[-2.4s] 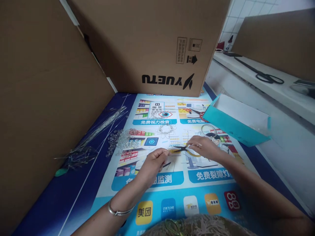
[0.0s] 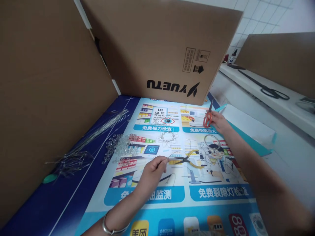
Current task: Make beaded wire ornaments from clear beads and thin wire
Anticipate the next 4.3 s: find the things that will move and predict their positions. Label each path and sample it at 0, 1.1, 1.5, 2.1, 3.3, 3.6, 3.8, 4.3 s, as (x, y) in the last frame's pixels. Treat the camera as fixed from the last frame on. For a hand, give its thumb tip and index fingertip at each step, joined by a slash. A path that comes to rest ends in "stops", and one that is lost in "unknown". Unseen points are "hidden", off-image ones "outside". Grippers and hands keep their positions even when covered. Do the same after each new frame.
red-handled scissors: (209, 115) (195, 182) (196, 182) (195, 181) (193, 180) (191, 178) stops
thin wire loop: (167, 165) (174, 167) (176, 170) (176, 172) (174, 172) stops
left hand: (167, 160)/(170, 163) (169, 171)/(174, 165) (171, 173)/(176, 169) (171, 175)/(175, 173) (170, 175)/(172, 177) (168, 174)/(171, 177) stops
right hand: (209, 116)/(206, 112) (187, 184)/(184, 179) (187, 183)/(185, 182) (186, 187)/(184, 185) (184, 190)/(185, 186) (184, 189)/(184, 186) (183, 188)/(184, 185) (184, 183)/(184, 185)

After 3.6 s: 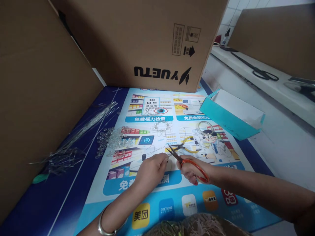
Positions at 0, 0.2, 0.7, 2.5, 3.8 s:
red-handled scissors: (187, 162) (186, 162) (185, 162) (193, 113) (193, 113)
left hand: (165, 160)/(167, 163) (165, 159)/(167, 163) (165, 159)/(167, 163) (164, 149)/(167, 151) (167, 153)/(168, 160)
right hand: (181, 172)/(180, 169) (180, 171)/(180, 169) (180, 167)/(181, 168) (204, 131)/(203, 132) (172, 164)/(176, 166)

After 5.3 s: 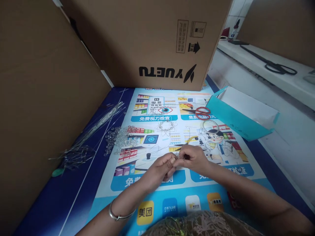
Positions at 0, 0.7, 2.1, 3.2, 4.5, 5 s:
thin wire loop: (177, 160) (174, 157) (175, 156) (166, 153) (165, 155) (168, 157)
left hand: (175, 158)/(173, 167) (172, 154)/(173, 163) (173, 154)/(175, 162) (161, 146)/(166, 147) (166, 152)/(169, 151) (169, 155)/(170, 154)
right hand: (175, 165)/(182, 161) (178, 164)/(180, 154) (179, 150)/(181, 152) (174, 157)/(173, 157) (170, 167)/(171, 168) (171, 170)/(172, 178)

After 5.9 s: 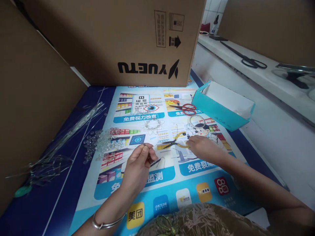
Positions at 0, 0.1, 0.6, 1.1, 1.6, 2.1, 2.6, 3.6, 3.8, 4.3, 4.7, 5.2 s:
thin wire loop: (156, 155) (156, 155) (155, 155) (155, 155) (156, 155) (155, 152) (156, 154) (157, 155) (156, 155) (159, 154) (159, 152) (163, 154)
left hand: (147, 148)/(152, 147) (148, 148)/(153, 147) (150, 148)/(154, 147) (150, 148)/(154, 147) (150, 149)/(154, 147) (150, 148)/(154, 147) (156, 149)/(160, 153) (157, 151)/(157, 161) (155, 151)/(155, 161) (158, 152)/(160, 160) (156, 152)/(160, 155) (157, 158)/(161, 159)
right hand: (191, 147)/(189, 145) (192, 146)/(188, 143) (190, 145)/(188, 145) (196, 142)/(193, 142) (193, 143)/(192, 144) (191, 141)/(192, 142) (167, 155)/(169, 156) (161, 155)/(162, 155) (160, 154)/(160, 153) (162, 153)/(164, 153) (162, 149)/(163, 152) (170, 155)/(171, 157)

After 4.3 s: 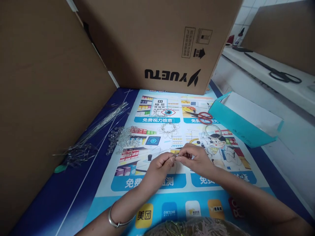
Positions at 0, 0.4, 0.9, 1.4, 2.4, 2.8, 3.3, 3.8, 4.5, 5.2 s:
left hand: (174, 158)/(175, 165) (172, 157)/(175, 161) (172, 163)/(175, 165) (171, 155)/(174, 158) (175, 157)/(175, 165) (177, 159)/(177, 167) (175, 160)/(177, 166) (174, 162)/(179, 161) (174, 162)/(178, 163) (174, 156)/(175, 164)
right hand: (178, 158)/(180, 159) (179, 155)/(179, 158) (185, 162)/(185, 164) (180, 157)/(179, 158) (183, 161)/(182, 156) (186, 161)/(182, 158) (185, 156)/(185, 159) (181, 158)/(180, 156) (183, 156)/(184, 160) (180, 160)/(178, 152)

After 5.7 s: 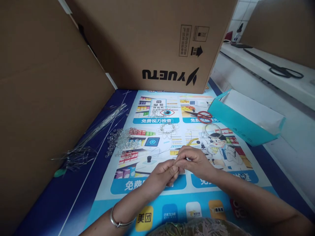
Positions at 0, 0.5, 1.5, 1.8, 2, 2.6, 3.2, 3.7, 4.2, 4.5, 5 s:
thin wire loop: (177, 165) (179, 165) (174, 159) (172, 159) (168, 159) (167, 162) (170, 158) (170, 159) stops
left hand: (178, 165)/(179, 174) (181, 172)/(185, 176) (174, 163)/(178, 164) (173, 161)/(176, 161) (170, 158)/(171, 160) (168, 161)/(170, 162) (169, 160)/(169, 161) (170, 160)/(168, 163) (169, 162)/(170, 165) (167, 161)/(170, 164) (166, 161)/(168, 165)
right hand: (177, 162)/(177, 164) (180, 159)/(181, 163) (176, 157)/(175, 160) (174, 157)/(173, 159) (169, 157)/(168, 159) (168, 163)/(167, 161) (171, 156)/(171, 157) (171, 159)/(170, 159) (170, 162)/(170, 163) (172, 162)/(170, 163) (173, 162)/(170, 166)

